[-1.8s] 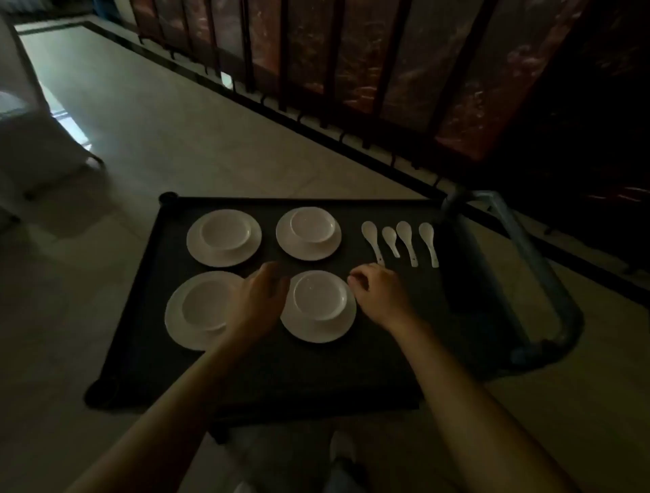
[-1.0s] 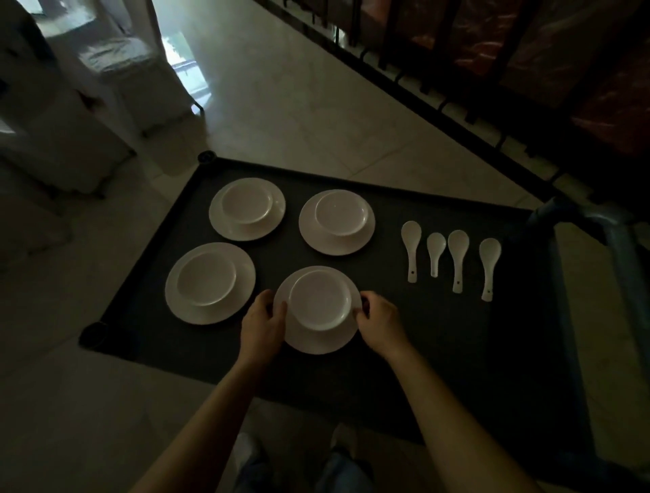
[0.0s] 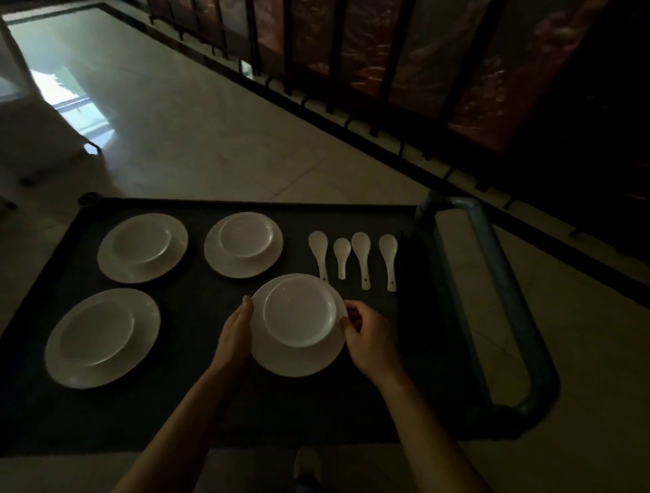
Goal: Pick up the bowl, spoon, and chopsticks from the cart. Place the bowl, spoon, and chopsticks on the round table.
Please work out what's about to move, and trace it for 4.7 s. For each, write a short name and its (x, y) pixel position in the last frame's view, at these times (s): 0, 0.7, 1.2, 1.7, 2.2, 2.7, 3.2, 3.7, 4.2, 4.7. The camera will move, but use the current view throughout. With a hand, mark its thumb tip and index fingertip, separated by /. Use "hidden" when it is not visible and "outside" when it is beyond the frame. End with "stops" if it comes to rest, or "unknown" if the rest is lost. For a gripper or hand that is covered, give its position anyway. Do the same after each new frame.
white bowl on white plate: (299, 321) (326, 314) (321, 314) (317, 318) (314, 317) (309, 309) (303, 306) (293, 297) (197, 317) outside
pair of black chopsticks: hidden (405, 281) (402, 279) (403, 284) (411, 279) (400, 247) (384, 247) (382, 240) (271, 231) (46, 277)
white ceramic spoon: (389, 259) (389, 259) (389, 259) (389, 259) (389, 259) (389, 259) (388, 259) (363, 256) (249, 258) (33, 332)
left hand: (249, 295)/(262, 297) (282, 284)/(291, 288) (275, 283)/(285, 286) (271, 288)/(276, 290) (267, 287)/(277, 289) (260, 283)/(269, 286) (250, 282)/(262, 284) (235, 275)/(253, 277) (136, 297)/(143, 292) outside
right hand: (339, 315)/(338, 301) (397, 323)/(405, 315) (393, 319)/(401, 323) (395, 309)/(405, 309) (410, 302)/(415, 300) (386, 271)/(394, 272) (379, 273)/(383, 276) (366, 270)/(358, 279) (254, 279)/(247, 275) (49, 361)/(40, 364)

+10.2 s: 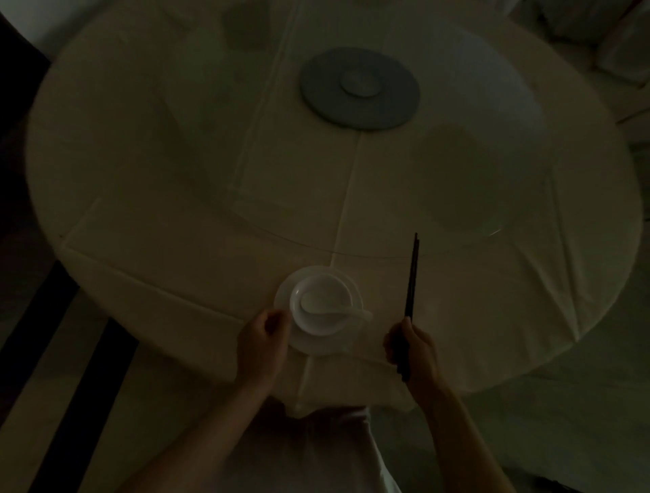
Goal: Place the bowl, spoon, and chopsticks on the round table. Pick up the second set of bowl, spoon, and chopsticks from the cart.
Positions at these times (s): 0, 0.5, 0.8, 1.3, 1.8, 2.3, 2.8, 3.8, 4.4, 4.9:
pair of black chopsticks: (409, 303) (406, 327) (395, 331) (355, 317) (347, 317) (349, 317) (349, 317) (425, 428) hidden hidden
left hand: (286, 312)/(287, 320) (378, 386)/(386, 392) (368, 395)/(373, 394) (341, 381)/(346, 383) (336, 384)/(343, 382) (339, 385)/(345, 383) (342, 386)/(345, 386) outside unknown
right hand: (404, 319)/(388, 337) (387, 345)/(361, 361) (377, 352)/(357, 361) (340, 358)/(336, 365) (340, 357)/(333, 366) (339, 356)/(333, 363) (340, 355)/(335, 360) outside unknown

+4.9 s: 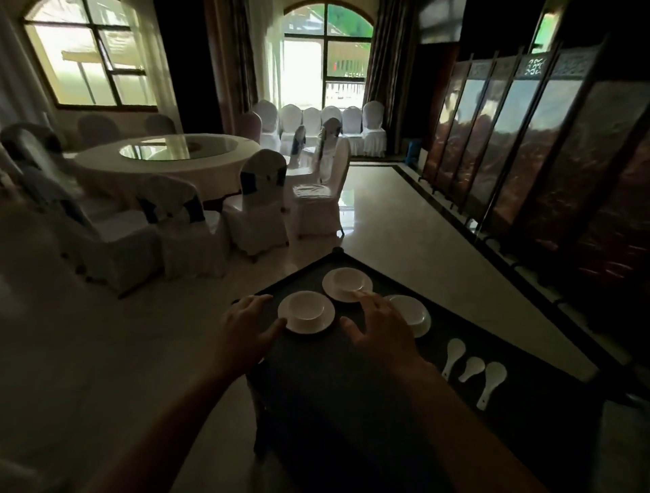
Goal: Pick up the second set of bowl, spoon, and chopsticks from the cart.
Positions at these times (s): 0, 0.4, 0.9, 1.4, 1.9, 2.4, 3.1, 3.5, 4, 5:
white bowl on white plate: (306, 310) (306, 310) (306, 310) (312, 319) (362, 330) (404, 353) (408, 361) (396, 353) (389, 350) (369, 316)
pair of black chopsticks: hidden hidden hidden hidden hidden hidden (535, 427) (534, 427) (533, 416) (489, 331)
white ceramic spoon: (493, 382) (493, 382) (493, 382) (493, 382) (493, 382) (493, 382) (493, 382) (493, 382) (493, 382) (475, 337)
left hand: (284, 319)/(270, 295) (286, 296)/(276, 283) (296, 285)/(286, 286) (308, 289)/(303, 298) (357, 295)/(357, 303) (404, 315)/(406, 322) (409, 323)/(408, 330) (398, 314)/(397, 324) (389, 312)/(386, 324) (362, 283)/(363, 294)
right hand: (341, 320)/(355, 290) (340, 313)/(353, 304) (327, 315)/(337, 318) (332, 328)/(339, 324) (386, 349)/(392, 339) (450, 374)/(446, 374) (516, 453)/(532, 467) (510, 443)/(520, 461) (513, 426)/(525, 437) (462, 339)/(459, 341)

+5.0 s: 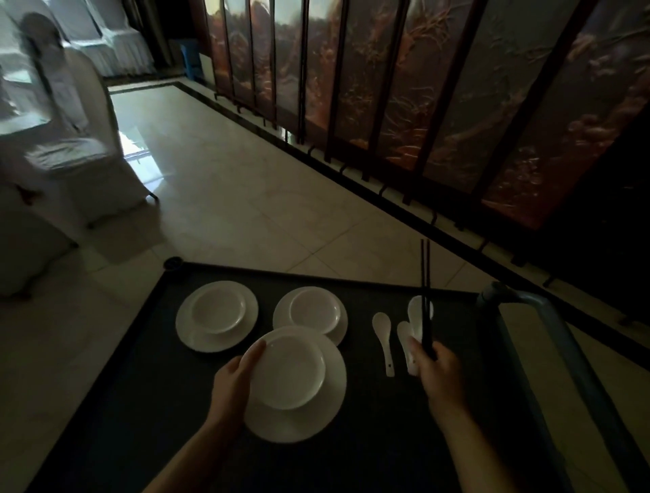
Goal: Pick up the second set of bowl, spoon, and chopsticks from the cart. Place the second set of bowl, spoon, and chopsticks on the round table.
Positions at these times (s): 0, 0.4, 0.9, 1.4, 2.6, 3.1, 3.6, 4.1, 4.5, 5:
white bowl on white plate: (292, 380) (236, 362) (115, 482) hidden hidden hidden hidden hidden hidden hidden
pair of black chopsticks: (427, 310) (301, 288) (164, 343) outside hidden hidden hidden hidden hidden hidden
white ceramic spoon: (417, 325) (299, 313) (175, 375) outside hidden hidden hidden hidden hidden hidden
left hand: (262, 344)/(265, 346) (190, 334)/(200, 335) outside/(54, 488) unknown
right hand: (407, 337)/(405, 340) (295, 333)/(292, 339) (182, 404)/(187, 409) outside unknown

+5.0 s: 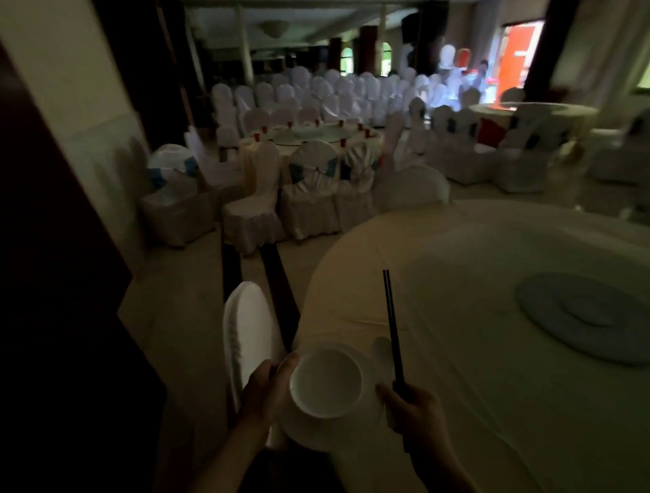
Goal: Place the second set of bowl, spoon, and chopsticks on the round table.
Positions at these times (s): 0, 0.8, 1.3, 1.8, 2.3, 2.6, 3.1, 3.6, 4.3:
white bowl on white plate: (328, 392) (345, 333) (348, 334) stops
pair of black chopsticks: (394, 341) (396, 347) (389, 361) (389, 361) (382, 356) (382, 355) (377, 345) stops
white ceramic spoon: (385, 366) (383, 363) (377, 375) (379, 377) (370, 370) (370, 370) (375, 361) (357, 349) (355, 349)
left hand: (294, 352)/(293, 373) (347, 310)/(347, 316) (353, 315)/(354, 320) (354, 322)/(359, 326) (350, 319)/(352, 323) (348, 327)/(353, 328) (347, 320)/(351, 320) (343, 332)/(346, 333) (345, 328)/(345, 330)
right hand: (376, 386)/(384, 407) (369, 359)/(361, 367) (362, 365)/(357, 365) (365, 365)/(358, 367) (355, 359)/(347, 361) (353, 355)/(347, 363) (355, 359)/(344, 354) (357, 350)/(353, 358) (360, 346)/(353, 358)

